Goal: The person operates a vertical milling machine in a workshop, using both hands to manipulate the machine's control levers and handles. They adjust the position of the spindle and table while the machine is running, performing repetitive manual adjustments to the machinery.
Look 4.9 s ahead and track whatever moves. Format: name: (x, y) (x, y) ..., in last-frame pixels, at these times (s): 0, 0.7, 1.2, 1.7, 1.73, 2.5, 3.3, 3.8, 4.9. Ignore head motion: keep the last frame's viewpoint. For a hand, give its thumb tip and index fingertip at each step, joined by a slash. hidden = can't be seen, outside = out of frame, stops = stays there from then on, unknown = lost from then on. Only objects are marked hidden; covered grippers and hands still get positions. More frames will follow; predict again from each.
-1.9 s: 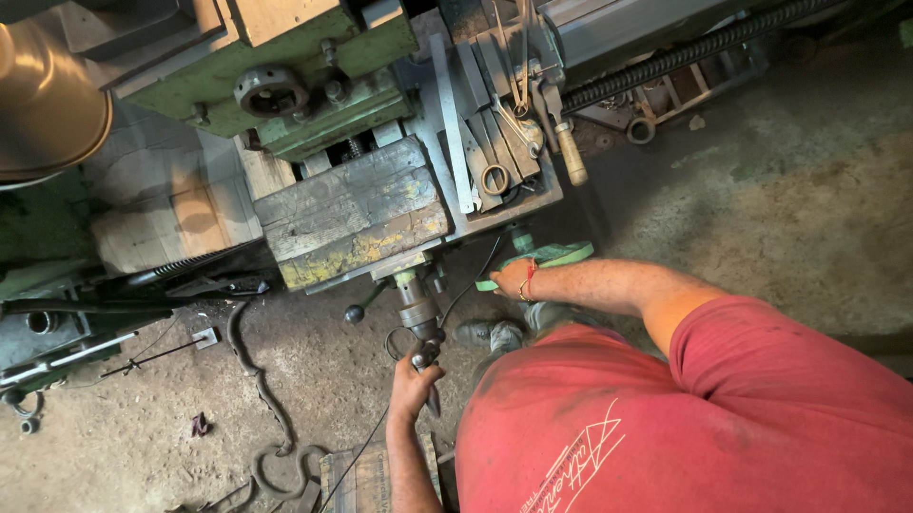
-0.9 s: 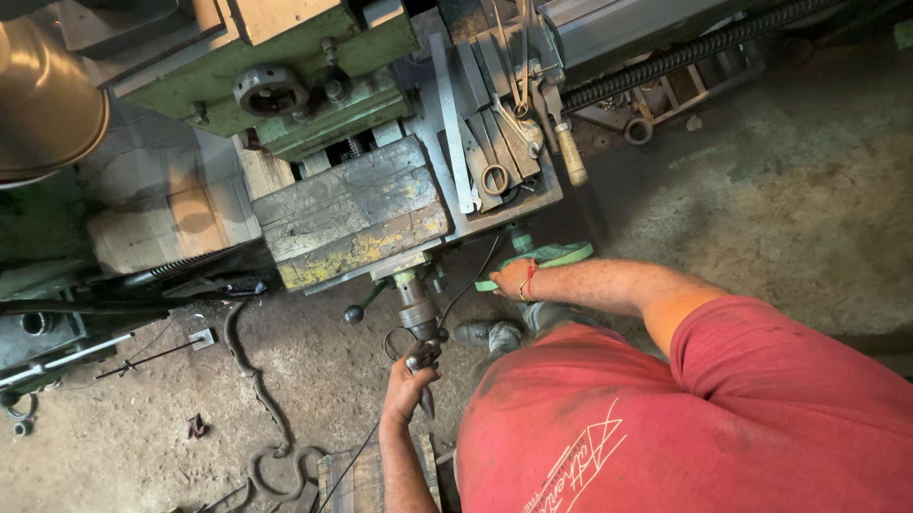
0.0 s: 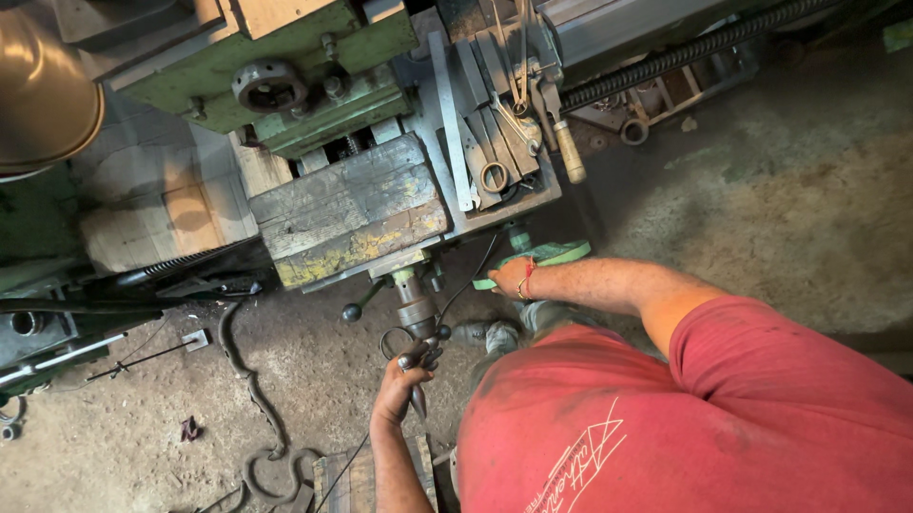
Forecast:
left hand: (426, 376)/(430, 345) (419, 352)/(418, 349) (430, 344)/(418, 349) (433, 352)/(417, 349) stops

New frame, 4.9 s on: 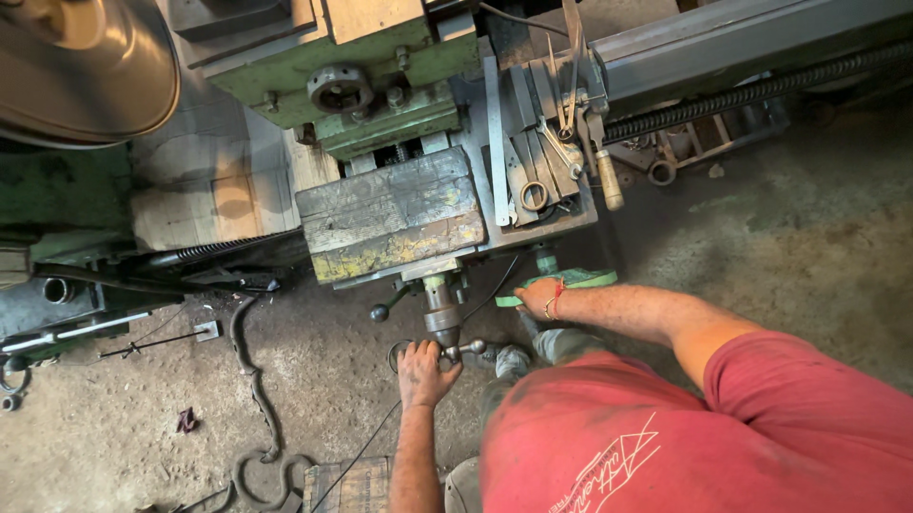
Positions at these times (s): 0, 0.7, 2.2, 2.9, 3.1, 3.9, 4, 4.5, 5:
steel ball crank handle: (455, 352) (455, 356) (434, 364) (434, 363) (444, 353) (445, 352) (445, 352) (449, 353) (459, 347)
left hand: (458, 364)/(439, 356) (450, 365)/(435, 356) (486, 343)/(421, 336) (477, 345)/(422, 340) (484, 343)/(441, 342) (478, 345)/(438, 345) (478, 346)/(440, 346) (466, 349)/(442, 343) (483, 343)/(464, 336)
right hand: (519, 310)/(522, 297) (518, 313)/(523, 300) (511, 311)/(493, 300) (505, 309)/(516, 306) (517, 305)/(504, 296) (515, 307)/(502, 301) (512, 309)/(502, 299) (505, 301)/(516, 300) (536, 306)/(542, 304)

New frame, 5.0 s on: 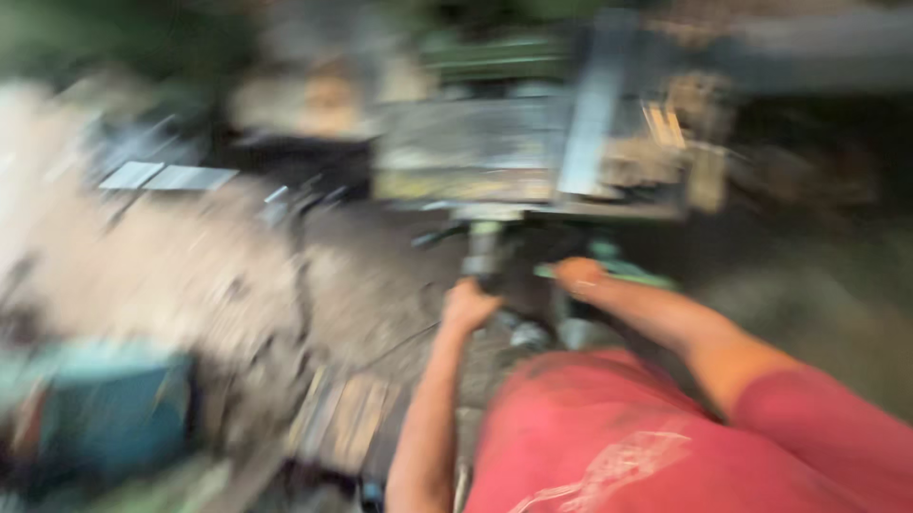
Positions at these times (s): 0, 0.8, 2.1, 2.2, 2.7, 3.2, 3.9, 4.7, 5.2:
steel ball crank handle: (472, 299) (573, 249) (479, 299) (480, 299) (482, 296) (489, 289) (489, 293) (490, 297) (499, 290)
left hand: (497, 300)/(479, 290) (620, 257)/(595, 233) (488, 281)/(475, 273) (488, 282)/(475, 274) (485, 285)/(476, 277) (480, 286)/(478, 274) (478, 288)/(481, 277) (475, 290)/(484, 273) (503, 263)/(457, 254)
right hand: (556, 277)/(563, 277) (636, 261)/(658, 243) (550, 258)/(546, 241) stops

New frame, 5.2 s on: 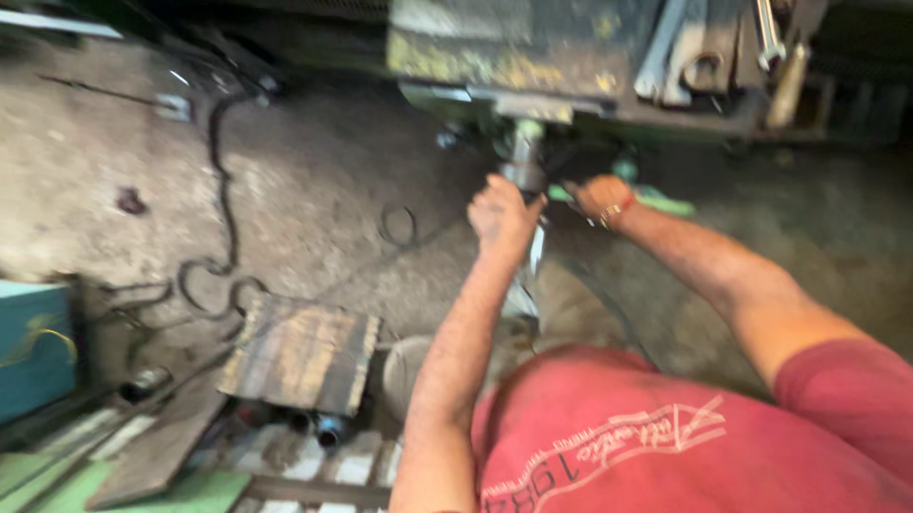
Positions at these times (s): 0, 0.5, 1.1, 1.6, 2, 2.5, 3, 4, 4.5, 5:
steel ball crank handle: (532, 231) (560, 240) (539, 233) (560, 227) (559, 214) (563, 218) (566, 222) (563, 224) stops
left hand: (543, 201)/(491, 181) (561, 209)/(522, 195) (540, 203)/(521, 183) (569, 206)/(531, 193) (562, 191)/(519, 183) (560, 195)/(513, 191) (559, 199)/(515, 194) (556, 199)/(518, 195) (552, 202)/(525, 194) (556, 202)/(531, 193)
right hand: (570, 206)/(566, 188) (587, 211)/(592, 197) (560, 223)/(559, 195) (597, 203)/(605, 192) (597, 198)/(598, 187) (589, 205)/(585, 184) stops

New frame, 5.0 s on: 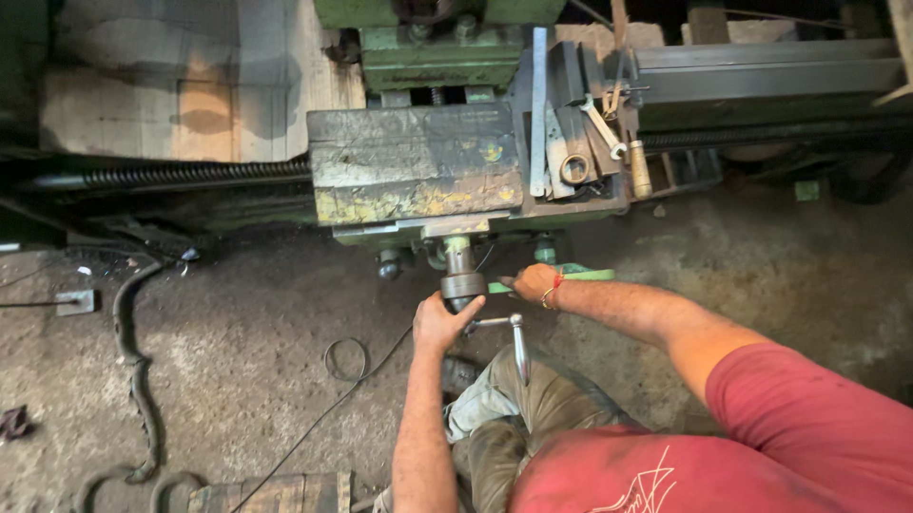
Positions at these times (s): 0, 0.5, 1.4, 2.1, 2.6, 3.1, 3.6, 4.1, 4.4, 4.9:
steel ball crank handle: (494, 322) (489, 319) (481, 332) (479, 341) (475, 350) (478, 342) (477, 343) (476, 342) (469, 345) (458, 338)
left hand: (482, 302)/(458, 299) (479, 297)/(458, 293) (519, 347)/(452, 315) (511, 357)/(448, 323) (505, 368)/(443, 327) (501, 365)/(441, 315) (495, 365)/(449, 310) (497, 367)/(454, 312) (486, 357)/(454, 323) (462, 349)/(462, 337)
right hand: (511, 296)/(502, 279) (507, 292)/(497, 274) (498, 300)/(486, 284) (494, 311)/(487, 291) (494, 318)/(491, 300) (500, 301)/(491, 285) (509, 294)/(497, 285) (507, 293)/(496, 287) (492, 288)/(504, 294) (499, 293)/(488, 284)

